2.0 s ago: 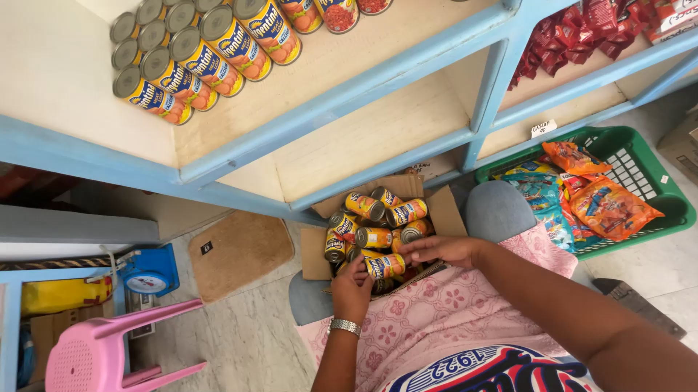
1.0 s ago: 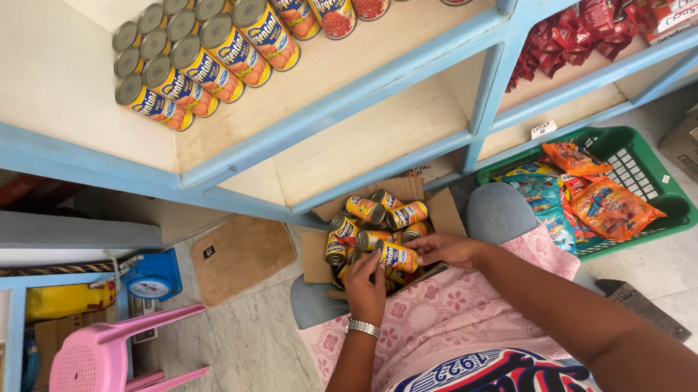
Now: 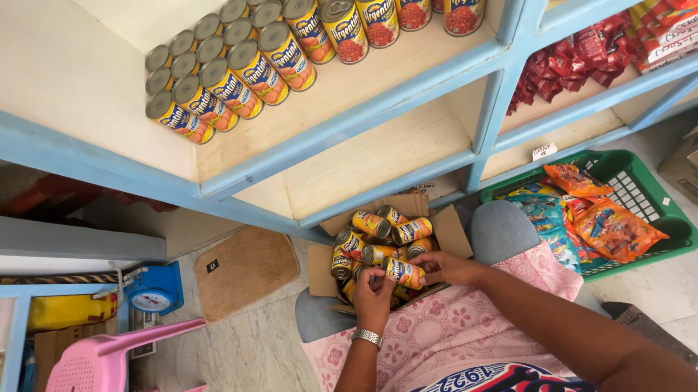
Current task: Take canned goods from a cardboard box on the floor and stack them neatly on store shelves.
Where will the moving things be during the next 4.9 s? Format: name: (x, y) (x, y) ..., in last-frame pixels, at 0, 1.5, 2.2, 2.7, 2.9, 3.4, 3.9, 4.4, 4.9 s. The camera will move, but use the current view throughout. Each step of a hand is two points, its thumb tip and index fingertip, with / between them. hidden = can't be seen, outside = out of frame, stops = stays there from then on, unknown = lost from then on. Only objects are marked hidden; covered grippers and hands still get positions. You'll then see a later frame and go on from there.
yellow Argentina meat loaf can: (404, 273) (402, 255) (329, 199) (271, 160) (255, 146) (247, 148) (225, 150) (212, 149) (203, 142)
left hand: (392, 277)/(383, 275) (396, 255)/(400, 242) (343, 206)/(323, 196) (300, 165)/(285, 159) (281, 151)/(266, 146) (261, 147)/(251, 141) (257, 158)/(219, 142) (277, 172)/(241, 149) (279, 162)/(234, 143)
right hand: (418, 284)/(406, 267) (416, 257)/(410, 244) (364, 204)/(353, 166) (314, 163)/(299, 124) (299, 157)/(286, 124) (296, 157)/(287, 136) (293, 165)/(274, 137) (294, 157)/(257, 138) (291, 142)/(253, 123)

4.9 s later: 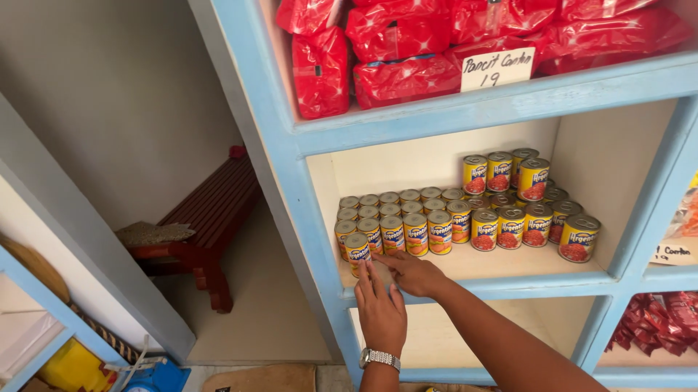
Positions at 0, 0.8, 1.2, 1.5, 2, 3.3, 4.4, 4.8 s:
left hand: (392, 286)/(368, 261) (390, 283)/(359, 260) (389, 282)/(359, 259) (390, 283)/(362, 259) (386, 281)/(365, 259) outside outside outside
right hand: (395, 276)/(373, 253) (389, 275)/(366, 255) (385, 274)/(363, 255) (384, 276)/(365, 259) (383, 266)/(368, 249) outside outside outside

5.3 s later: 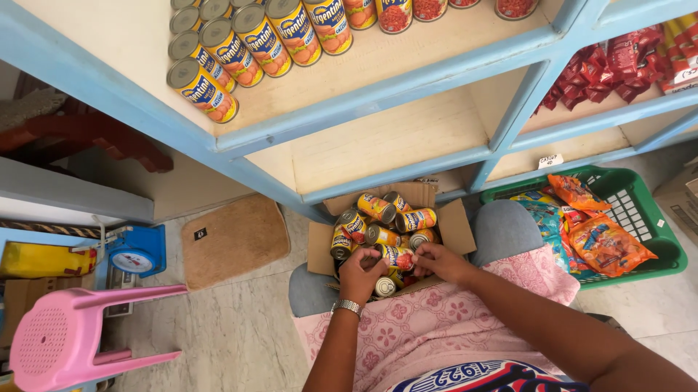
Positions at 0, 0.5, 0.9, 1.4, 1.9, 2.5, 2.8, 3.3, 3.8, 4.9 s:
yellow Argentina corned beef can: (396, 257) (398, 254) (403, 259) (406, 266) (408, 242) (412, 189) (422, 144) (431, 69) (437, 68) (462, 55)
left hand: (387, 262)/(378, 255) (385, 260)/(380, 255) (402, 267)/(394, 263) (403, 266)/(395, 265) (404, 249)/(393, 242) (406, 203)/(380, 181) (423, 177)/(384, 137) (433, 95)/(397, 56) (445, 88)/(415, 52) (442, 79)/(436, 65)
right hand: (414, 257)/(415, 263) (415, 259)/(420, 262) (418, 267)/(414, 249) (417, 277)/(412, 257) (416, 265)/(415, 235) (421, 217)/(428, 180) (429, 177)/(443, 133) (441, 107)/(458, 49) (446, 101)/(462, 62) (462, 103)/(470, 83)

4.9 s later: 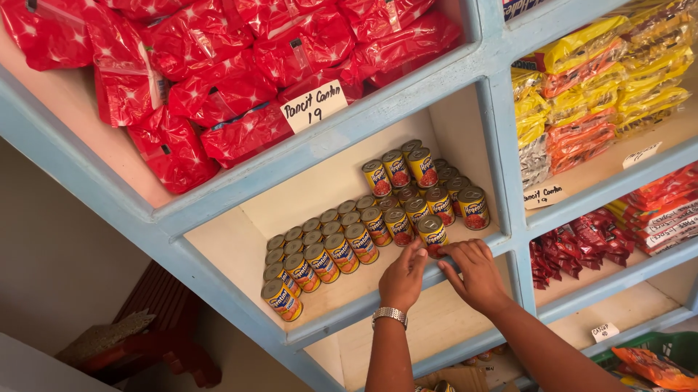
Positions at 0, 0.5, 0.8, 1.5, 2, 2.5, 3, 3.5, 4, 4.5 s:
yellow Argentina corned beef can: (433, 234) (441, 228) (449, 224) (454, 219) (455, 216) (429, 212) stops
left hand: (424, 250)/(420, 241) (426, 244)/(428, 233) (434, 237)/(433, 229) (437, 238)/(441, 231) (444, 242)/(443, 229) (432, 261)/(426, 244) (410, 378)/(411, 364) outside outside/(451, 384) outside
right hand: (441, 264)/(442, 251) (442, 263)/(441, 245) (442, 264)/(441, 243) (443, 263)/(445, 239) (444, 261)/(446, 238) (439, 277)/(439, 248) (453, 366)/(444, 339) outside/(460, 379) outside/(467, 382) outside

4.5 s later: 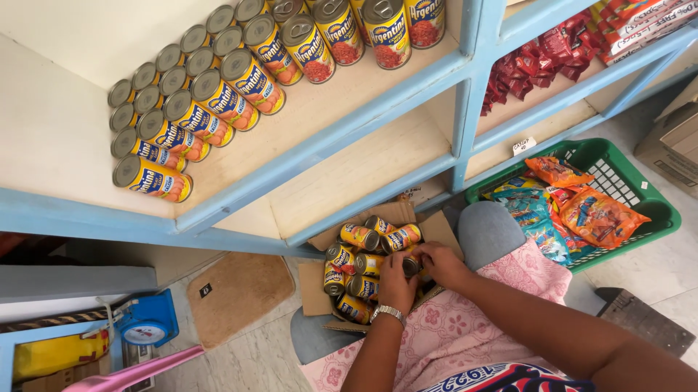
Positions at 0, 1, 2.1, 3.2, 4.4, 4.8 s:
yellow Argentina meat loaf can: (410, 265) (404, 263) (402, 264) (379, 253) (237, 168) (242, 163)
left hand: (416, 278)/(408, 254) (396, 262)/(382, 259) (389, 263)/(381, 263) (375, 258)/(367, 255) (236, 175)/(228, 169) (242, 166)/(228, 160)
right hand: (424, 258)/(413, 252) (419, 264)/(408, 247) (413, 280)/(404, 254) (397, 264)/(389, 237) (274, 184)/(264, 148) (270, 181)/(265, 147)

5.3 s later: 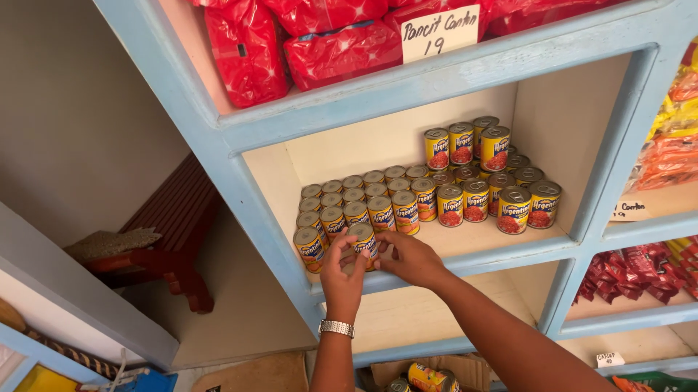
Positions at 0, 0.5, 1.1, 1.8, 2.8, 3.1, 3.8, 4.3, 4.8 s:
yellow Argentina meat loaf can: (363, 245) (348, 242) (337, 240) (331, 242) (332, 232) stops
yellow and orange Argentina can: (460, 373) (460, 373) (460, 373) (460, 373) (460, 373) (461, 375) (462, 378) (463, 386) outside
left hand: (366, 252)/(354, 238) (357, 258)/(338, 241) (346, 265)/(336, 248) (345, 267)/(328, 248) (361, 287)/(349, 270) (407, 367)/(404, 344) outside/(441, 380) outside outside
right hand: (375, 266)/(376, 242) (374, 266)/(365, 245) (367, 265)/(353, 244) (364, 266)/(347, 247) (386, 294)/(371, 266) (447, 355)/(427, 332) outside/(474, 365) outside/(475, 373) outside/(469, 374)

